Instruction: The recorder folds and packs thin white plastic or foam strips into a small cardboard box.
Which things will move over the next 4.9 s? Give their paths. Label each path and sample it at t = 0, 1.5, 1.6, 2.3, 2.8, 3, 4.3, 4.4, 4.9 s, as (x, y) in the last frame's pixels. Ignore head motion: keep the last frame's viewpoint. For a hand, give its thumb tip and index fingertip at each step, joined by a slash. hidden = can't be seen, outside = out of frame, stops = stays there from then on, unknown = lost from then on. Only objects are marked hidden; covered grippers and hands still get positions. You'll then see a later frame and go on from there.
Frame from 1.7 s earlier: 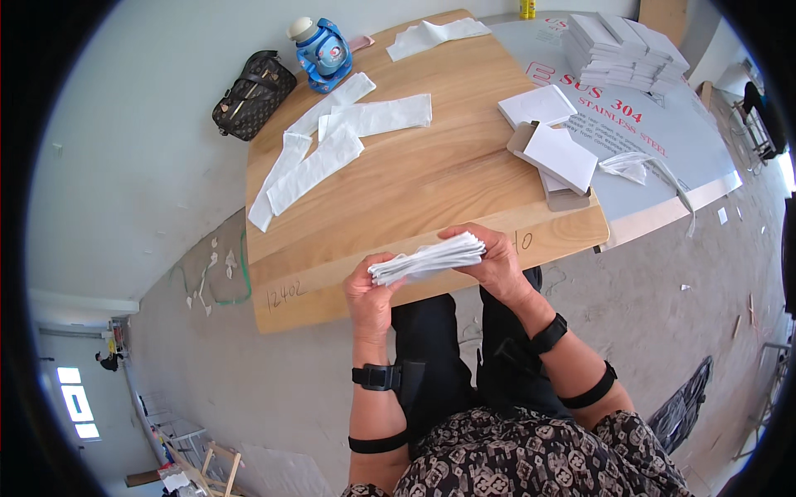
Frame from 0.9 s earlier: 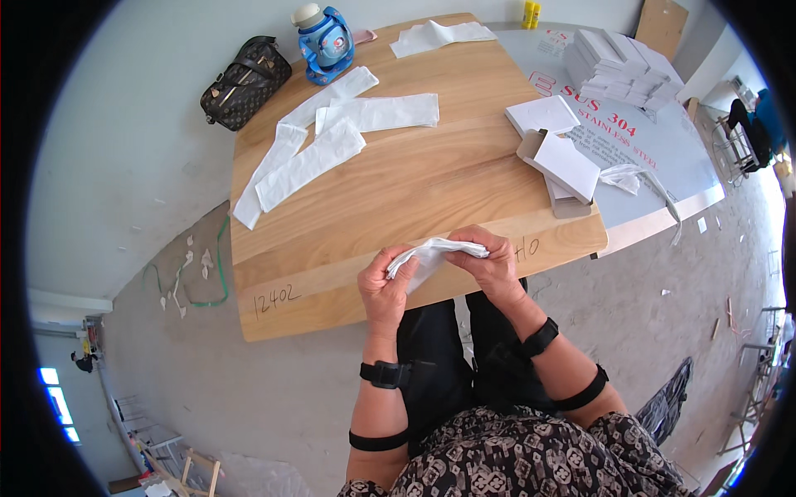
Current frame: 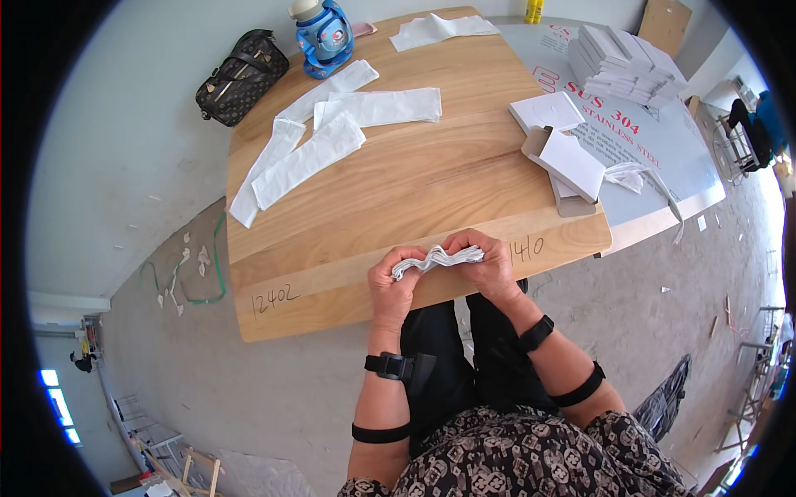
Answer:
left hand: (419, 267)/(419, 253) (414, 264)/(408, 257) (417, 263)/(410, 257) (410, 265)/(403, 261) (416, 266)/(412, 255) (417, 263)/(412, 257) (417, 256)/(419, 245) stops
right hand: (447, 261)/(448, 249) (462, 262)/(481, 227) (461, 264)/(480, 230) (455, 262)/(459, 244) (453, 259)/(453, 238) (457, 255)/(457, 233) (481, 255)/(488, 243) (482, 255)/(487, 244) (480, 258)/(485, 238)

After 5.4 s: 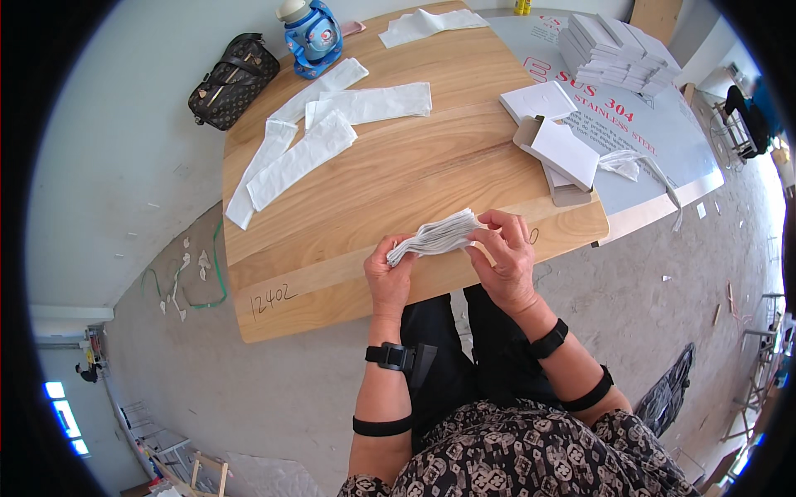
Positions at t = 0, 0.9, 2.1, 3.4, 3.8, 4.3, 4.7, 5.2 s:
stack of folded white strips: (435, 236) (434, 237) (433, 231) (435, 237) (438, 244) (440, 254) (439, 262) (436, 262)
left hand: (413, 249)/(413, 240) (415, 253)/(414, 242) (417, 250)/(415, 242) (417, 249)/(413, 240) (419, 253)/(414, 243) (412, 253)/(406, 247) (420, 261)/(414, 251) (409, 265)/(398, 256)
right hand: (476, 249)/(475, 237) (470, 238)/(472, 231) (470, 241)/(463, 232) (458, 247)/(454, 212) (457, 243)/(457, 224) (464, 251)/(463, 242) (461, 253)/(458, 245) (472, 262)/(475, 243)

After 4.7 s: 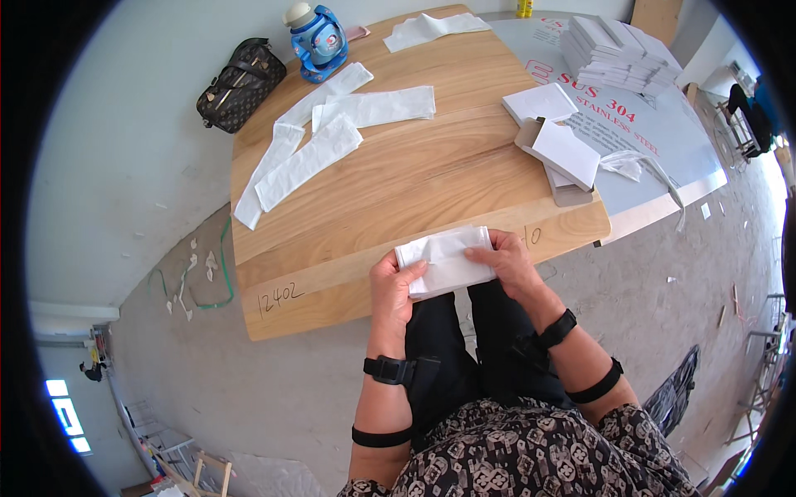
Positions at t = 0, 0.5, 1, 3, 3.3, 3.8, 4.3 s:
left hand: (426, 259)/(420, 250) (415, 264)/(404, 255) (431, 248)/(432, 235) (428, 259)/(429, 251) (411, 258)/(411, 251) (437, 257)/(437, 239) (452, 255)/(453, 240)
right hand: (466, 251)/(462, 244) (476, 261)/(479, 242) (461, 278)/(464, 269) stops

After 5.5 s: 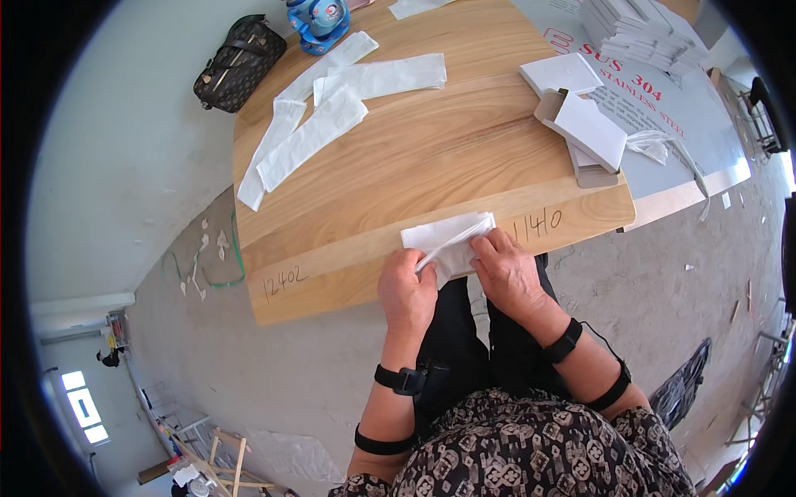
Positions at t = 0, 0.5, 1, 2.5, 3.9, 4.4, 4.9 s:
stack of folded white strips: (449, 246) (452, 242) (455, 236) (487, 235) (459, 239) (467, 240) (451, 245)
left hand: (431, 262)/(422, 258) (453, 240)/(450, 249) (437, 240)/(436, 255) (476, 250)/(474, 250) (504, 236)/(505, 242) (462, 233)/(461, 246) (424, 238)/(424, 246)
right hand: (480, 263)/(479, 248) (462, 292)/(475, 244) (445, 280)/(454, 237) (560, 225)/(547, 217) (515, 239)/(510, 222) (485, 280)/(496, 235) (474, 280)/(478, 239)

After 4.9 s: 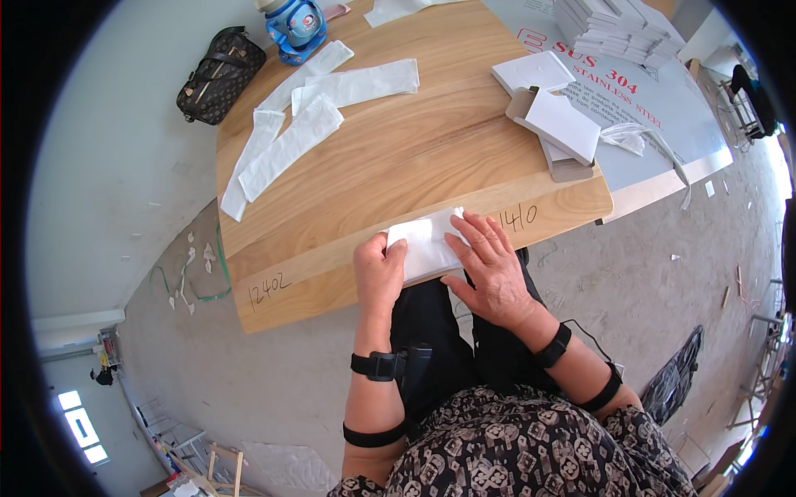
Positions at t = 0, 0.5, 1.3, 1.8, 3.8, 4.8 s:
stack of folded white strips: (428, 245) (429, 244) (431, 242) (433, 238) (459, 287) (452, 340)
left hand: (401, 240)/(402, 248) (400, 248)/(383, 246) (410, 248)/(397, 234) (422, 250)/(412, 241) (451, 309)/(457, 279) (451, 346)/(450, 324)
right hand: (452, 279)/(453, 238) (458, 260)/(468, 225) (454, 235)/(456, 209) (448, 241)/(448, 230) (476, 280)/(465, 275) (496, 328)/(490, 301)

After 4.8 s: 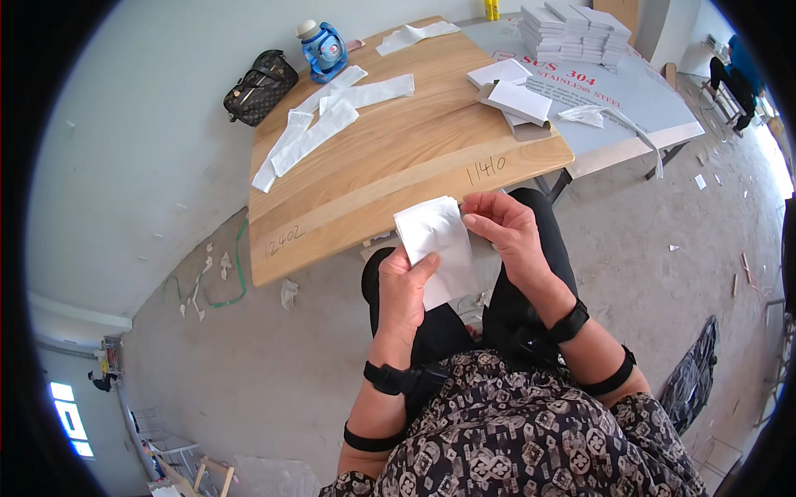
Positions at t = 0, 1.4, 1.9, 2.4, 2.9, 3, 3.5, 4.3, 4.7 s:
stack of folded white strips: (437, 250) (419, 235) (422, 256) (419, 266) (439, 253) (435, 249) (425, 245) (429, 253) (428, 255)
left hand: (435, 254)/(434, 235) (383, 270)/(387, 246) (407, 274)/(356, 219) (435, 272)/(427, 248) (440, 267)/(442, 265) (438, 266)/(438, 262) (432, 264)/(433, 253) (425, 271)/(425, 253) (426, 270)/(424, 251)
right hand: (468, 217)/(464, 206) (440, 230)/(434, 217) (451, 242)/(445, 239) (446, 259)/(436, 255) (449, 247)/(441, 235) (452, 235)/(445, 215) (451, 244)/(444, 222) (453, 238)/(455, 221) (457, 244)/(459, 237)

